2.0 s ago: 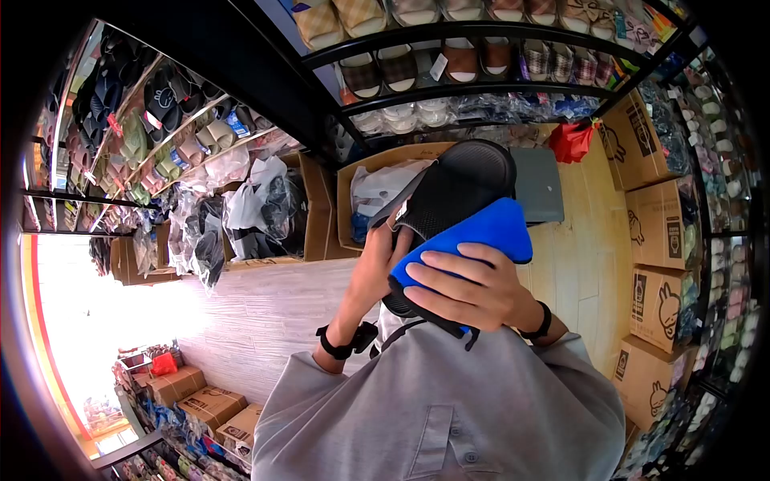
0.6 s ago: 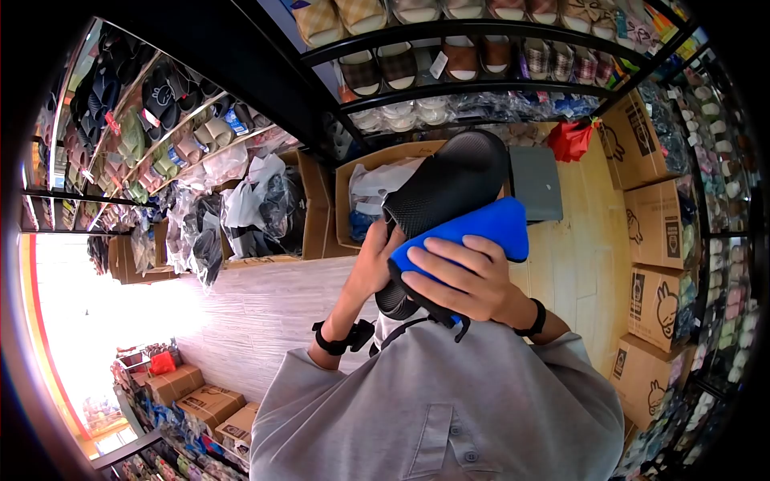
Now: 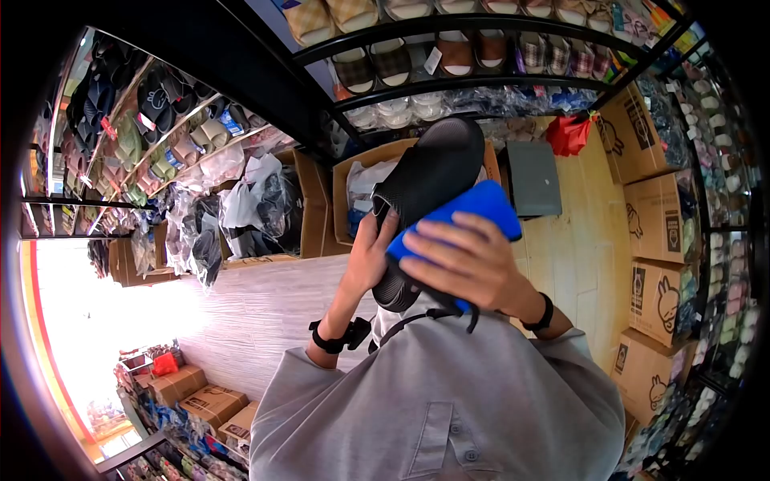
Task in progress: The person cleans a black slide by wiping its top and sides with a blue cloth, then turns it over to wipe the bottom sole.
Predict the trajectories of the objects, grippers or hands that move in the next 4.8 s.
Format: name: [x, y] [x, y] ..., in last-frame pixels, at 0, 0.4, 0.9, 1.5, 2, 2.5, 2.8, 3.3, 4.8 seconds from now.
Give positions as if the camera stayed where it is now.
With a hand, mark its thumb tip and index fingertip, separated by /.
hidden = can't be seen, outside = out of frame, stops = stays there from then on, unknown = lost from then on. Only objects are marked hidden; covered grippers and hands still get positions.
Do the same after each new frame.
blue cleaning cloth: [458, 236] [459, 243] [466, 243] [482, 222] [483, 224] [468, 234] [478, 225] [467, 234] [451, 245]
left hand: [392, 214]/[397, 206] [398, 210]/[399, 202] [409, 218]/[407, 204] [402, 208]/[409, 214] [397, 214]/[399, 213] [395, 221]/[396, 230] [394, 221]/[398, 227] [401, 232]/[390, 221] [399, 234]/[388, 215]
right hand: [431, 269]/[409, 255] [428, 274]/[407, 259] [428, 277]/[409, 265] [443, 247]/[442, 220] [441, 242]/[446, 211] [429, 258]/[425, 233] [435, 245]/[437, 217] [427, 260]/[420, 236] [424, 277]/[403, 265]

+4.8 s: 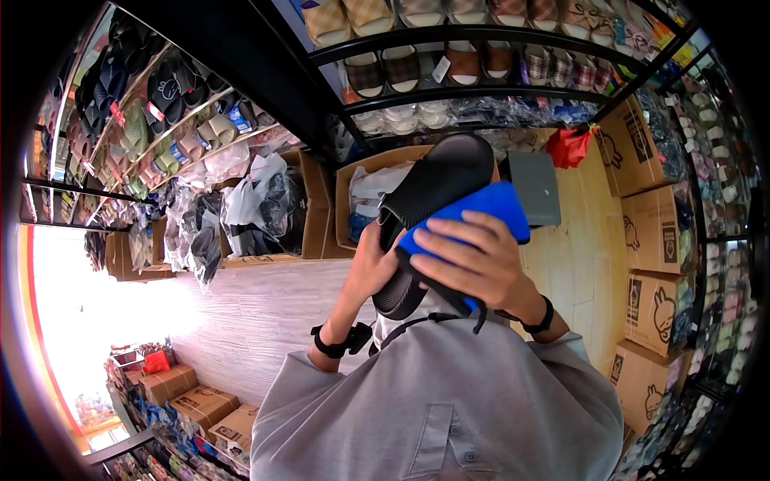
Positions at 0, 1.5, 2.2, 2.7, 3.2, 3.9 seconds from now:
blue cleaning cloth: [466, 236] [464, 240] [482, 220] [479, 218] [495, 209] [469, 233]
left hand: [410, 229]/[398, 212] [417, 224]/[411, 220] [417, 226]/[410, 223] [417, 229]/[409, 222] [421, 229]/[411, 220] [410, 225]/[408, 215]
right hand: [438, 267]/[419, 252] [435, 270]/[414, 256] [441, 251]/[443, 218] [441, 258]/[437, 226] [455, 231]/[459, 199] [438, 268]/[419, 255]

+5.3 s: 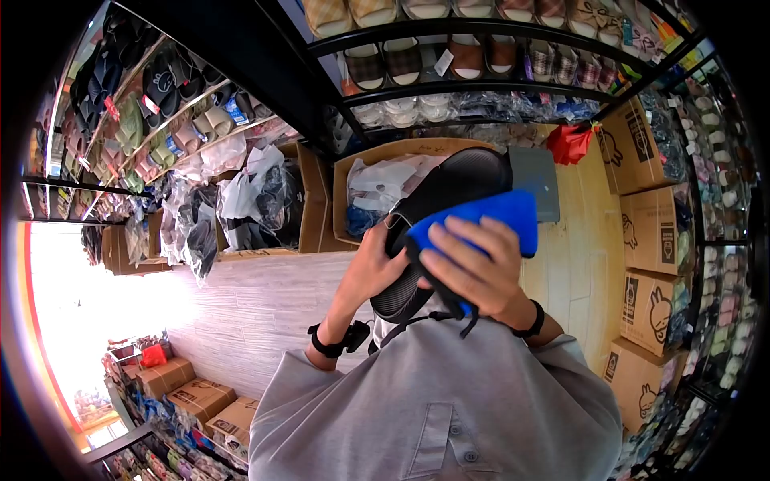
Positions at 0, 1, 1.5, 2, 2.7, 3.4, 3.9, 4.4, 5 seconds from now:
black slides held as a pair: [434, 226] [421, 209] [419, 205] [417, 209] [421, 213] [427, 217] [422, 216] [426, 214] [430, 211]
blue cleaning cloth: [474, 240] [471, 220] [469, 222] [457, 231] [460, 234] [487, 218] [487, 214] [489, 219] [466, 239]
left hand: [412, 246]/[396, 211] [397, 215]/[387, 211] [394, 212]/[387, 208] [398, 216]/[394, 213] [398, 215]/[392, 218] [392, 220]/[393, 215] [380, 219]/[387, 211] [370, 212]/[394, 212] [370, 209]/[398, 206]
right hand: [428, 272]/[424, 248] [430, 253]/[425, 225] [436, 252]/[423, 232] [424, 266]/[401, 252] [431, 274]/[409, 264] [445, 243]/[453, 217] [447, 239]/[451, 207] [449, 243]/[457, 212] [435, 280]/[414, 267]

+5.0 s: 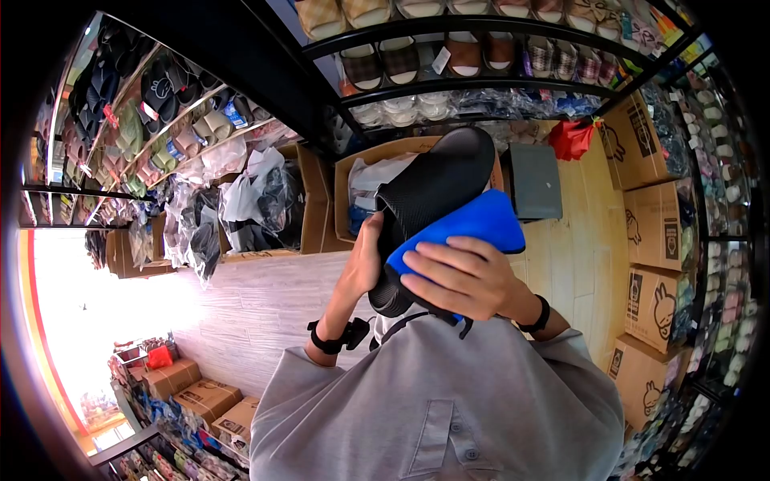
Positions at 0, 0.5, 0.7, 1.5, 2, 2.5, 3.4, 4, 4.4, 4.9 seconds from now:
blue cleaning cloth: [460, 243] [466, 238] [486, 217] [475, 223] [485, 221] [477, 232] [464, 241] [467, 238] [472, 236] [460, 229]
left hand: [367, 212]/[396, 207] [370, 209]/[401, 209] [374, 212]/[404, 215] [370, 215]/[405, 210] [372, 217]/[404, 203] [374, 222]/[396, 214] [369, 219]/[401, 214] [368, 219]/[391, 218] [380, 221]/[399, 215] [371, 227]/[401, 222]
right hand: [429, 284]/[408, 271] [438, 273]/[419, 259] [446, 242]/[449, 215] [441, 255]/[429, 233] [445, 249]/[444, 225] [439, 265]/[429, 248] [432, 275]/[414, 259] [435, 271]/[418, 258] [441, 270]/[422, 254] [433, 262]/[415, 243]

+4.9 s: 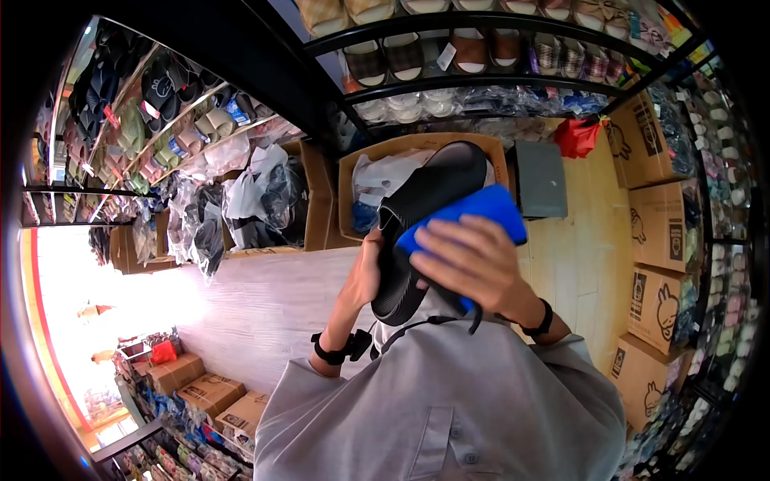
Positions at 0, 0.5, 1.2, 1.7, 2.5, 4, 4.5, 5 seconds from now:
black slides held as a pair: [423, 225] [398, 219] [394, 188] [390, 185] [386, 180] [355, 197] [354, 203] [356, 211]
blue cleaning cloth: [464, 236] [430, 213] [407, 158] [398, 145] [358, 210] [342, 206] [350, 211] [346, 211]
left hand: [374, 229]/[405, 223] [353, 229]/[377, 225] [360, 191]/[377, 188] [371, 187]/[372, 192] [354, 190]/[349, 189] [330, 203]/[327, 207] [331, 212]/[329, 212] [336, 221]/[335, 214]
right hand: [436, 268]/[418, 249] [403, 249]/[382, 224] [367, 191]/[355, 155] [365, 170]/[358, 129] [336, 249]/[308, 232] [318, 241]/[300, 211] [328, 245]/[309, 215] [324, 233]/[307, 205]

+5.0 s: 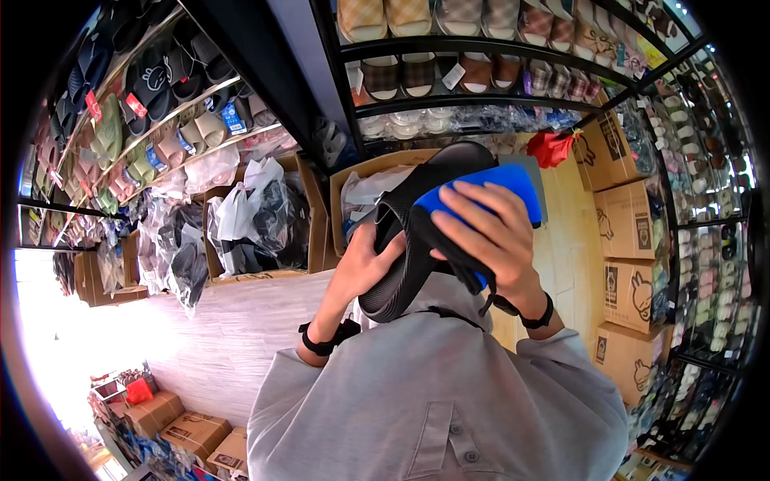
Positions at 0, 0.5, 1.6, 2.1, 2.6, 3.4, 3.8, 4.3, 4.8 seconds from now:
black slides held as a pair: [417, 222] [416, 219] [416, 199] [414, 199] [416, 198] [417, 206] [415, 205] [419, 213] [418, 218]
blue cleaning cloth: [478, 216] [473, 216] [448, 226] [452, 224] [454, 222] [451, 223] [437, 246] [483, 205] [494, 194]
left hand: [403, 233]/[387, 227] [405, 227]/[388, 223] [393, 213]/[380, 211] [389, 210]/[381, 207] [395, 199]/[389, 203] [397, 206]/[382, 215] [388, 206]/[386, 202] [396, 219]/[396, 220] [389, 218]/[395, 224]
right hand: [438, 241]/[437, 211] [436, 243]/[433, 211] [411, 265]/[399, 243] [421, 258]/[402, 239] [423, 263]/[403, 246] [425, 266]/[402, 256] [409, 291]/[385, 280] [442, 238]/[433, 213] [459, 210]/[456, 175]

